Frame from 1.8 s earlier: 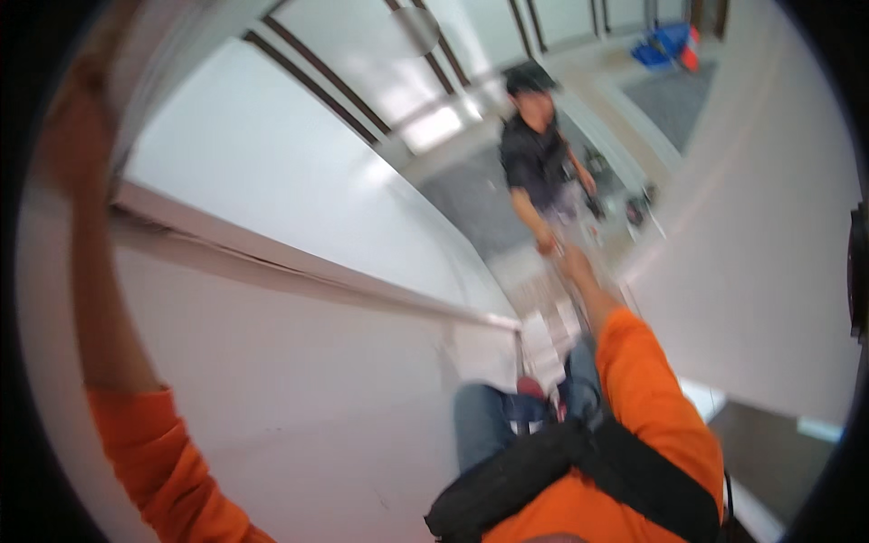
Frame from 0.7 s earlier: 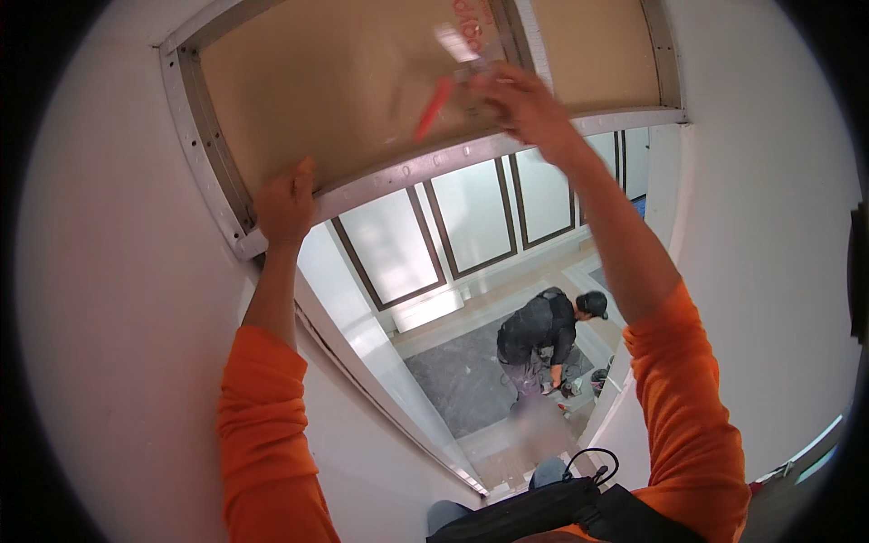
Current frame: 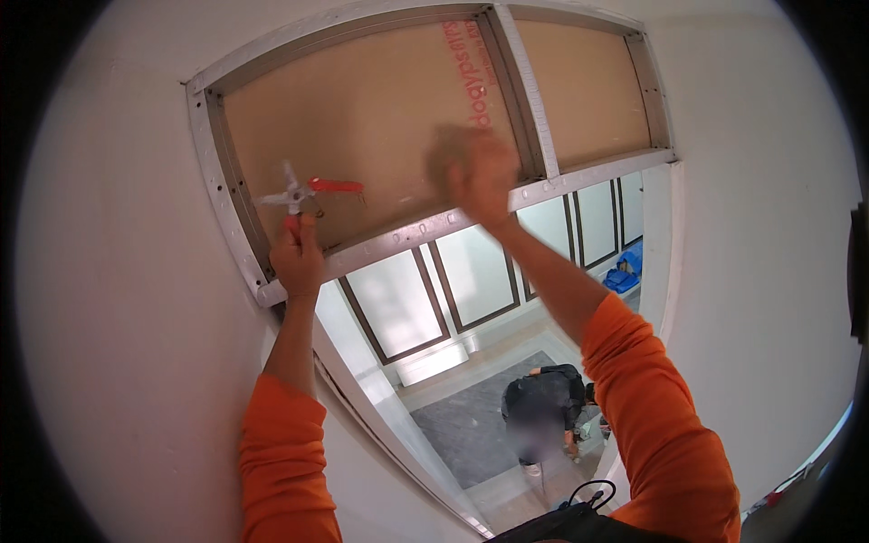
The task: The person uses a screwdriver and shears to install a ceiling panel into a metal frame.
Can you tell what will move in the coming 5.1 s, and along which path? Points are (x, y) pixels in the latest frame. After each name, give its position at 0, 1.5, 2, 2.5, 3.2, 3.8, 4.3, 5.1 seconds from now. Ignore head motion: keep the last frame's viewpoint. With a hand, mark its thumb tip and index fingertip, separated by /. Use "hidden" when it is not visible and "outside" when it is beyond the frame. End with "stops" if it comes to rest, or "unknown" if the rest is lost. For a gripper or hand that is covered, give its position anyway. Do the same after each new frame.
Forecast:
red-handled metal shears: (296, 197) hidden (225, 171) (262, 187) (300, 171) (317, 177) (334, 183) hidden
red and yellow screwdriver: hidden (577, 445) (577, 440) (369, 359) (356, 321) (405, 330) (376, 319) (365, 323)
right hand: (449, 158)/(464, 129) (582, 454)/(590, 451) (560, 444)/(561, 447) (390, 376)/(378, 367) (374, 340)/(358, 331) (429, 331)/(405, 357) (416, 326)/(387, 334) (386, 335)/(365, 342)

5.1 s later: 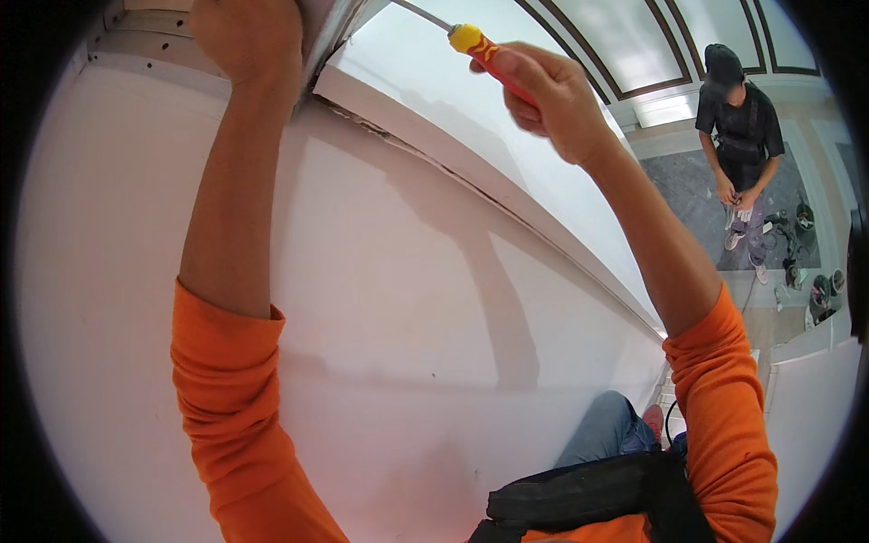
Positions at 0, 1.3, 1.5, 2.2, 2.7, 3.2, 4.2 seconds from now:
red and yellow screwdriver: (466, 39) (471, 41) (480, 43) (476, 46) (498, 32) (482, 41) (473, 42)
right hand: (498, 54)/(477, 69) (478, 51)/(478, 58) (527, 26)/(477, 54) (492, 39)/(455, 66) (527, 17)/(471, 38) (487, 51)/(465, 32) (478, 48)/(471, 32)

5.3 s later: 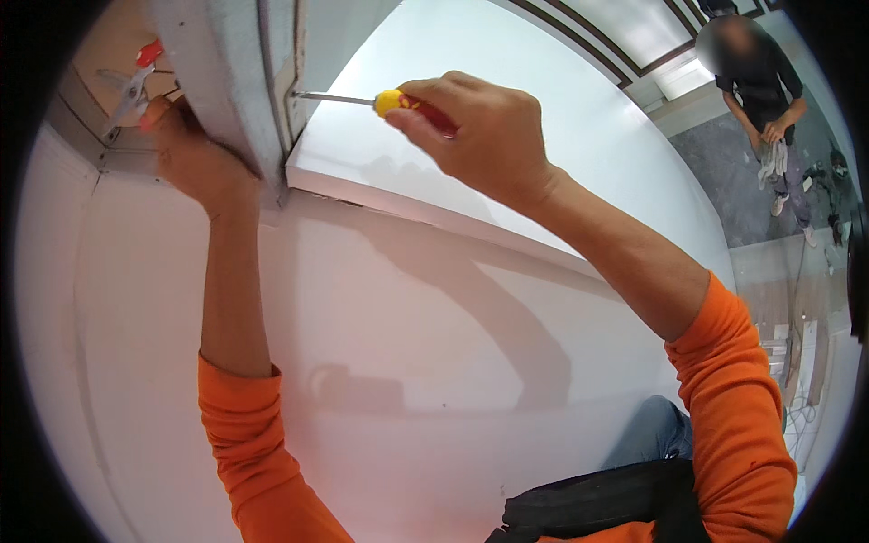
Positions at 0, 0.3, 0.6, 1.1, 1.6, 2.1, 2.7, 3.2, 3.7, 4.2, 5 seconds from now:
red-handled metal shears: (136, 87) (145, 87) (139, 85) (142, 84) (146, 80) (148, 81) (144, 84) (150, 88) (158, 101) (155, 91) (171, 109)
red and yellow screwdriver: (390, 105) (388, 113) (386, 118) (394, 109) (414, 93) (408, 109) (403, 98) (405, 106) (404, 100) (418, 87) (410, 104)
left hand: (159, 109)/(200, 81) (167, 104)/(213, 84) (161, 100)/(212, 82) (165, 105)/(210, 79) (167, 99)/(221, 78) (168, 94)/(224, 83) (167, 97)/(218, 85) (171, 98)/(215, 78) (170, 95)/(219, 82) (173, 98)/(221, 83) (177, 90)/(223, 80)
right hand: (390, 112)/(404, 104) (398, 113)/(407, 131) (408, 105)/(383, 132) (438, 79)/(400, 99) (478, 53)/(441, 85) (436, 91)/(442, 112) (428, 73)/(418, 111) (430, 81)/(417, 120) (438, 70)/(416, 98) (490, 51)/(455, 74) (432, 97)/(430, 140)

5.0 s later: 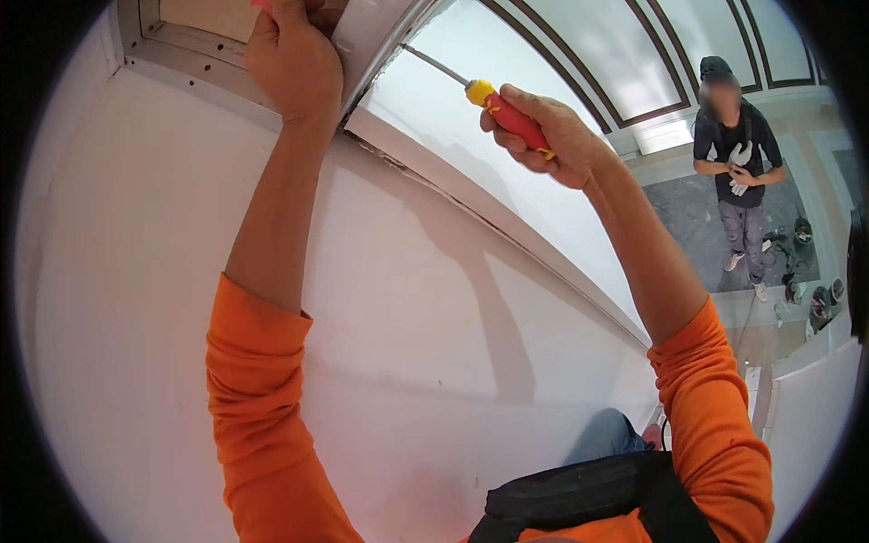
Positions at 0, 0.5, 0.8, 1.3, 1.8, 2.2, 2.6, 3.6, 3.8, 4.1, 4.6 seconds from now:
red-handled metal shears: (258, 3) outside outside outside outside outside outside (360, 18) (367, 22) (359, 31) (362, 12)
red and yellow screwdriver: (479, 92) (482, 96) (487, 91) (489, 89) (492, 87) (695, 111) hidden hidden hidden hidden hidden
left hand: outside/(318, 2) outside/(320, 4) outside outside outside (325, 19)/(310, 8) (326, 24)/(317, 18) unknown
right hand: (503, 92)/(483, 128) (517, 79)/(471, 97) (511, 84)/(510, 93) (543, 86)/(521, 101) (497, 91)/(504, 109) (691, 116)/(683, 132) unknown

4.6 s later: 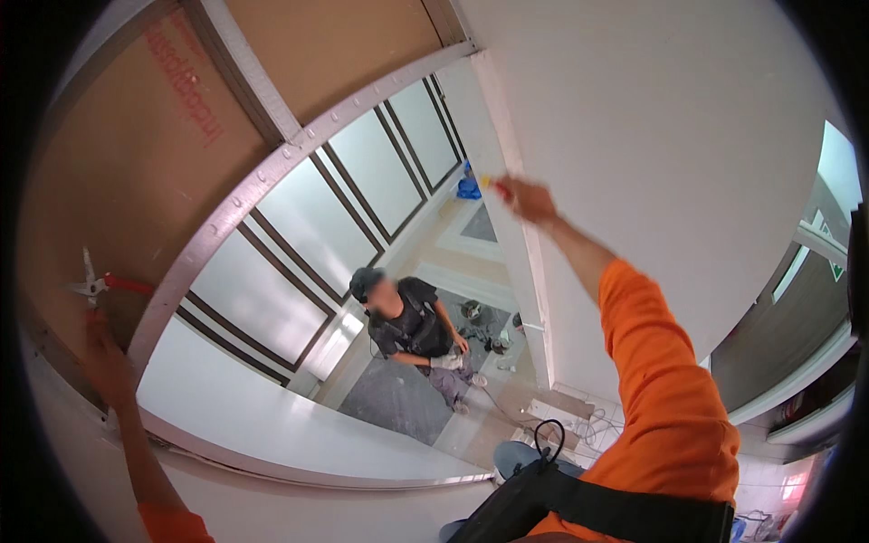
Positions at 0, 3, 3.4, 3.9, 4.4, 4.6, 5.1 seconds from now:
red and yellow screwdriver: (487, 183) (397, 382) (221, 317) (213, 327) (211, 323) (214, 311) (200, 332)
left hand: (101, 318)/(94, 309) (123, 220)/(118, 245) (114, 203)/(117, 233) stops
right hand: (498, 191)/(499, 184) (421, 385)/(409, 381) (251, 321)/(234, 323) (242, 330)/(225, 332) (238, 333)/(223, 323) (238, 325)/(230, 312) (222, 333)/(221, 359)

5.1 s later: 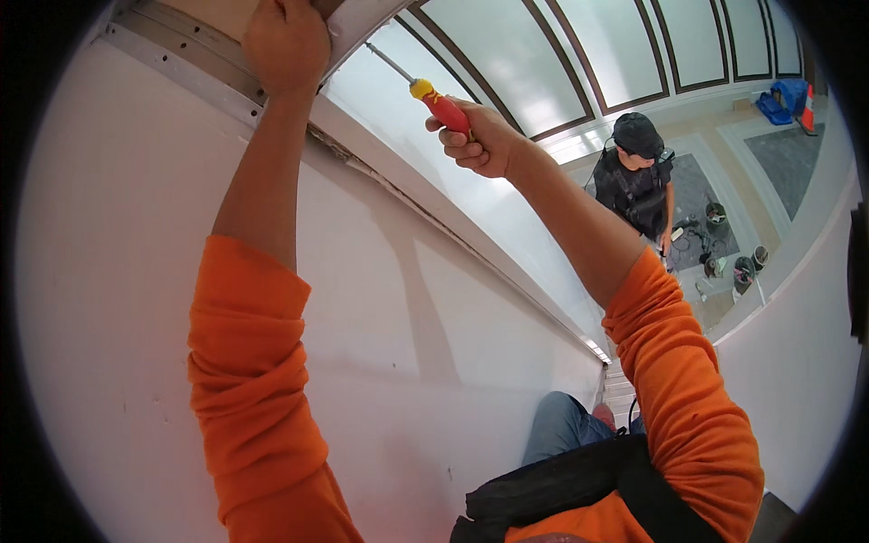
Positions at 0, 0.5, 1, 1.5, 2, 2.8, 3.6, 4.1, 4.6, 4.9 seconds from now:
right hand: (450, 98)/(436, 122) (478, 82)/(452, 99) (477, 101)/(444, 109) (466, 105)/(437, 108) (484, 91)/(462, 93) (455, 110)/(436, 112) (474, 105)/(453, 108) (466, 103)/(451, 104) (456, 105)/(442, 102) (458, 107)/(444, 101)

